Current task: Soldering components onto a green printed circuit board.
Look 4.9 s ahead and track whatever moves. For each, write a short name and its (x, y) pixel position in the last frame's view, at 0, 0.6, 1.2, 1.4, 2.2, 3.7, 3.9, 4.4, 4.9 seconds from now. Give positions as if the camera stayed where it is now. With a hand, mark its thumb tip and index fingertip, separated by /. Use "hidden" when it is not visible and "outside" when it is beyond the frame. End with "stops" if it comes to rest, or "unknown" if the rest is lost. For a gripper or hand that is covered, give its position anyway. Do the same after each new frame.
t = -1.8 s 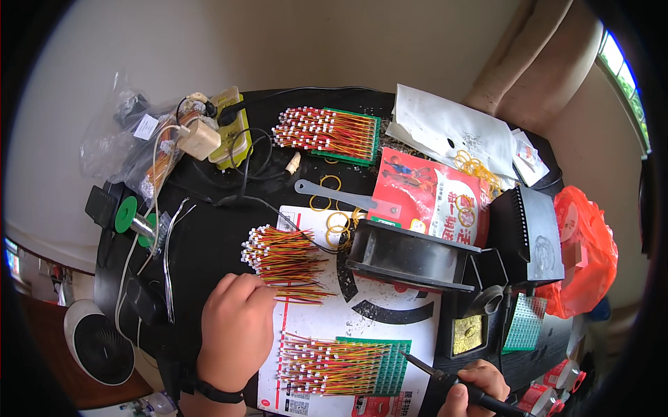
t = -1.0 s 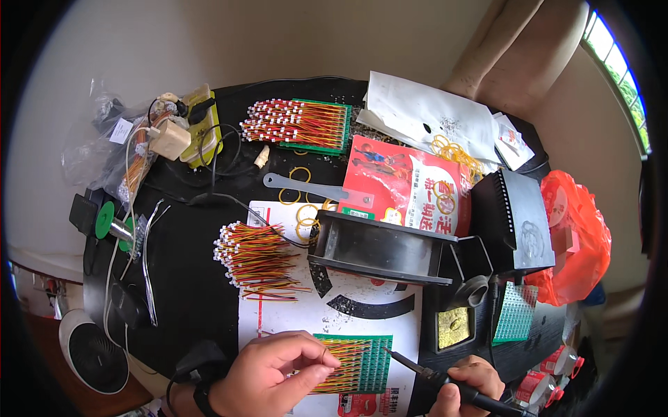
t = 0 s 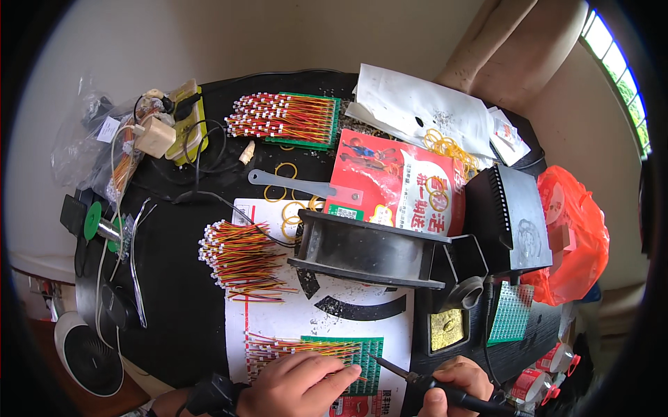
black soldering iron: (433, 386) (424, 389) (418, 389) (425, 390) (418, 390) (421, 391) (425, 389) (429, 388) (430, 388)
left hand: (341, 376)/(351, 369) (341, 370)/(349, 359) (342, 370)/(348, 358) (341, 371)/(348, 359) (344, 375)/(348, 364) (342, 374)/(347, 361) (343, 374)/(347, 361) (254, 327)/(261, 320) (238, 319)/(236, 317)
right hand: (425, 388)/(440, 371) (414, 386)/(428, 376) (410, 385)/(425, 377) (414, 388)/(428, 378) (411, 386)/(425, 379) (415, 388)/(428, 379) (419, 388)/(431, 379) (427, 389)/(436, 378) (425, 391)/(435, 380)

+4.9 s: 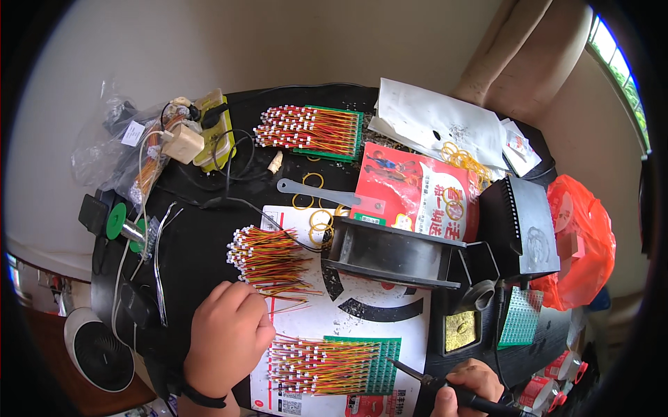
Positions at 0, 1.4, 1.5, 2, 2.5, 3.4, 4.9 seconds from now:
black soldering iron: (444, 387) (436, 388) stops
red and yellow wire with white connector: (284, 309) (360, 356) stops
left hand: (261, 320)/(260, 317) (357, 376)/(364, 364) stops
right hand: (438, 390)/(448, 378) (429, 387)/(443, 380) (428, 386)/(442, 380) (427, 384)/(439, 380) (426, 385)/(438, 381) (426, 387)/(440, 381) (430, 389)/(442, 382)

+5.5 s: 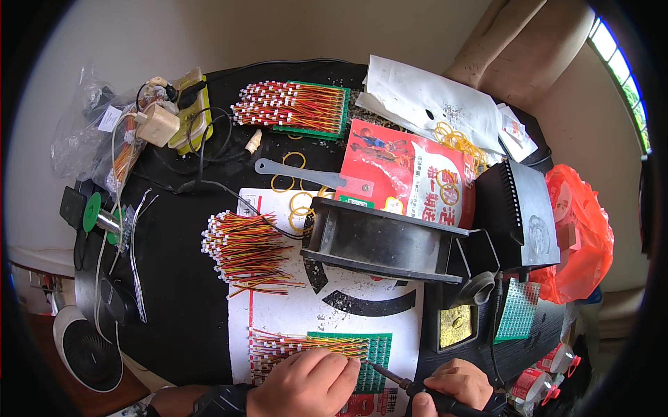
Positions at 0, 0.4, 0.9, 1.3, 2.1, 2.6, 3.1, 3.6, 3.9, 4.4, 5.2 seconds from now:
black soldering iron: (425, 392) (425, 391) (435, 393) (451, 391) (461, 388) (518, 357) (501, 341) (469, 391) (440, 394) (437, 392) (429, 396)
red and yellow wire with white connector: hidden hidden hidden hidden (261, 291) (252, 282) (263, 304) (324, 374) (327, 378) (348, 368) (347, 361)
left hand: (347, 375)/(353, 362) (347, 375)/(353, 362) (347, 377)/(353, 362) (308, 352)/(313, 347) (236, 296)/(240, 293) (223, 294)/(226, 278) (247, 322)/(261, 319) (329, 382)/(335, 378) (341, 384)/(339, 381) (345, 384)/(361, 374) (346, 378)/(352, 370)
right hand: (421, 389)/(434, 383) (420, 389)/(432, 383) (434, 395)/(445, 385) (456, 416)/(468, 382) (452, 411)/(469, 379) (485, 376)/(513, 353) (473, 358)/(497, 322) (453, 405)/(470, 375) (429, 403)/(444, 381) (427, 389)/(445, 375) (420, 398)/(436, 384)

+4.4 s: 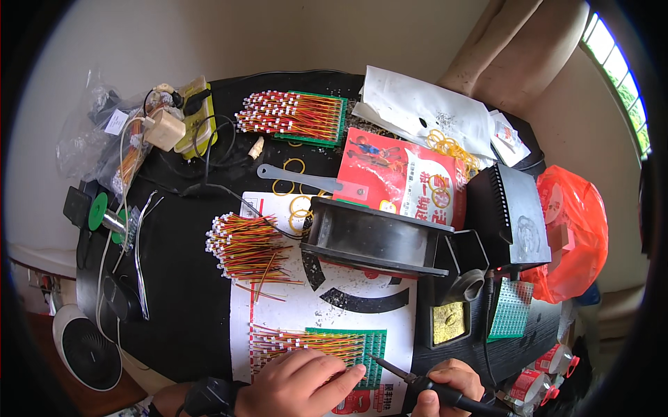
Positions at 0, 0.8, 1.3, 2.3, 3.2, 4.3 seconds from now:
black soldering iron: (432, 388) (424, 391) (419, 389) (425, 391) (416, 393) (417, 393)
right hand: (422, 384)/(440, 371) (415, 393)/(431, 379) (410, 392)/(426, 377) (417, 400)/(432, 379) (409, 398)/(415, 391) (415, 394)/(407, 401)

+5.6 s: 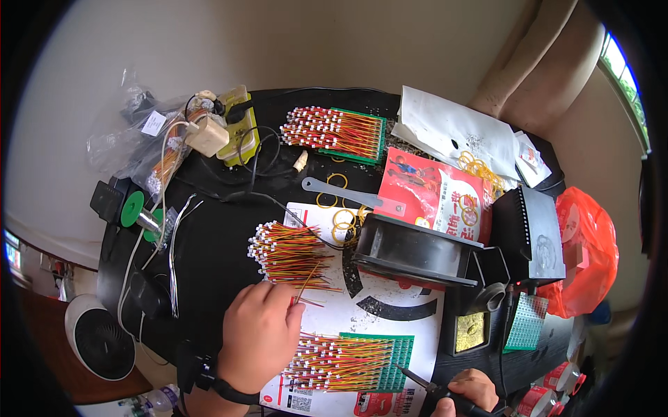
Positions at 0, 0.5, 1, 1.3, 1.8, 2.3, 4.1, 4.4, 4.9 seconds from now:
red and yellow wire with white connector: (305, 286) (318, 316) (353, 359) (369, 371) (375, 367) stops
left hand: (295, 306)/(290, 301) (314, 333)/(314, 322) (352, 363)/(359, 353) (370, 387)/(384, 376) (370, 383)/(377, 372) stops
right hand: (447, 398)/(444, 398) (447, 394)/(448, 392) (442, 397)/(456, 382) (441, 396)/(455, 382) (433, 399)/(444, 390) (430, 398)/(428, 402) (431, 402)/(445, 393) (432, 401)/(444, 392) (432, 399)/(429, 404)

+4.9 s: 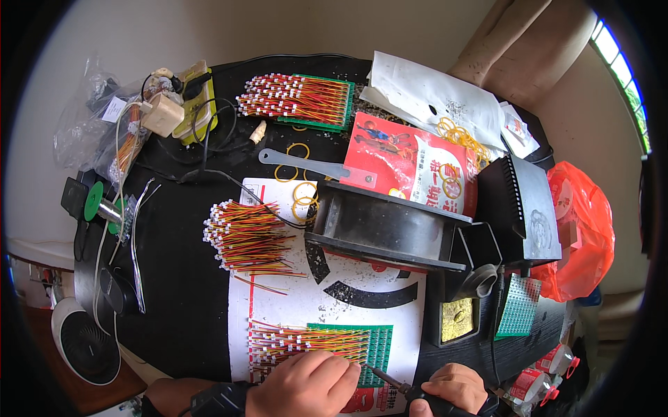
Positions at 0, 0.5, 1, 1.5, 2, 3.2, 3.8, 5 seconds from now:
black soldering iron: (421, 395) (423, 396) (434, 397) (436, 392) (436, 393) (436, 395) (434, 394) (422, 394)
red and yellow wire with white connector: (261, 287) (261, 287) (261, 287) (258, 284) (263, 282) (329, 357) (346, 360) (354, 358)
left hand: (346, 381)/(353, 368) (345, 381)/(353, 367) (350, 373)/(357, 359) (224, 284)/(232, 276) (236, 287)/(237, 285) (332, 376)/(342, 367) (350, 382)/(364, 371) (350, 378)/(356, 363)
right hand: (417, 396)/(413, 405) (420, 398)/(427, 390) (433, 399)/(443, 386) (440, 390)/(440, 387) (440, 391)/(441, 387) (430, 397)/(443, 384) (428, 396)/(442, 383) (417, 393)/(413, 401)

